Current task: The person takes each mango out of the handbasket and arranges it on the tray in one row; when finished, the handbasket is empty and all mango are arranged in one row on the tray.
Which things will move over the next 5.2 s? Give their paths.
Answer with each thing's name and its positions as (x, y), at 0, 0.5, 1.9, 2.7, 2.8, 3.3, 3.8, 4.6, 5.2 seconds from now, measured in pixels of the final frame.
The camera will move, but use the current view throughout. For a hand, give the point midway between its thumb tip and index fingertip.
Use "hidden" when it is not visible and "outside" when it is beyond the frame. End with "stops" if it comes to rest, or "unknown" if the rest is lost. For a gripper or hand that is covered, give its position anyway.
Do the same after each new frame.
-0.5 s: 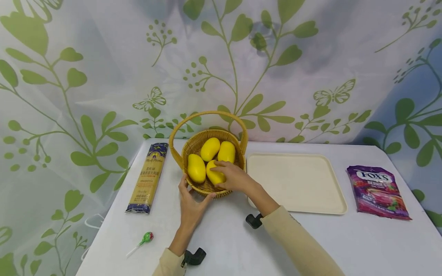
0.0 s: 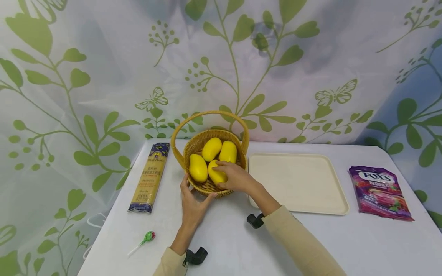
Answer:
yellow mango: (217, 172) (219, 173) (264, 164) (263, 172) stops
right hand: (217, 178) (221, 177) (266, 167) (264, 174) (263, 174) (263, 175) (254, 168) (208, 176) (199, 176)

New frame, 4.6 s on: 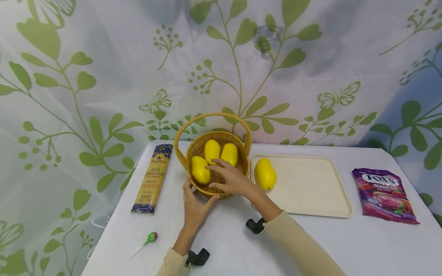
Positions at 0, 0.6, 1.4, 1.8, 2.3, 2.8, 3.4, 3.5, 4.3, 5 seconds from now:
yellow mango: (200, 169) (200, 169) (201, 170) (201, 171) (203, 170) (213, 164) (250, 153) (262, 152) (287, 168) (285, 174)
right hand: (210, 177) (202, 177) (201, 178) (201, 179) (204, 178) (215, 173) (253, 166) (264, 164) (290, 176) (287, 182)

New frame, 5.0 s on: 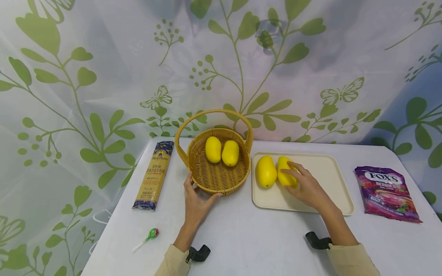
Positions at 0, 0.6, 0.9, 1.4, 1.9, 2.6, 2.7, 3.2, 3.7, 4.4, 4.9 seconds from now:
right hand: (288, 180) (287, 177) (279, 173) (242, 171) (224, 166) (224, 159) (224, 160) (224, 164) (224, 164) (224, 163) (228, 160)

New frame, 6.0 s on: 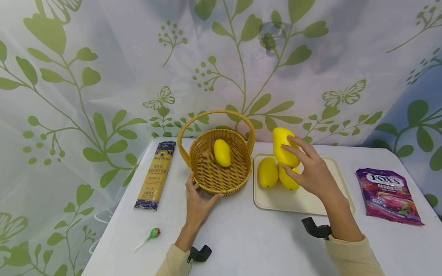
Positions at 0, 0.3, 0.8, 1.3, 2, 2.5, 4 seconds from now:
yellow mango: (286, 147) (302, 154) (313, 168) (310, 175) stops
right hand: (287, 157) (303, 163) (314, 175) (312, 181) (309, 182) (311, 181) (231, 168)

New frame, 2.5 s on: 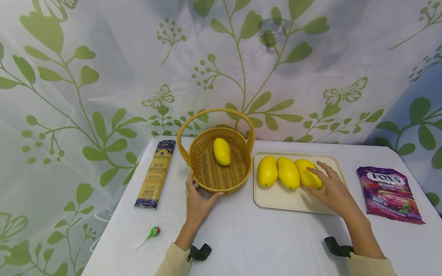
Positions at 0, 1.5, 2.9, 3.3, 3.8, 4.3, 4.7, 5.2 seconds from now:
yellow mango: (222, 151) (222, 151) (219, 152) (217, 154) (217, 152) (221, 150) (230, 152) (259, 154)
right hand: (311, 180) (231, 167) (218, 158) (217, 160) (217, 158) (221, 158) (229, 161) (259, 163)

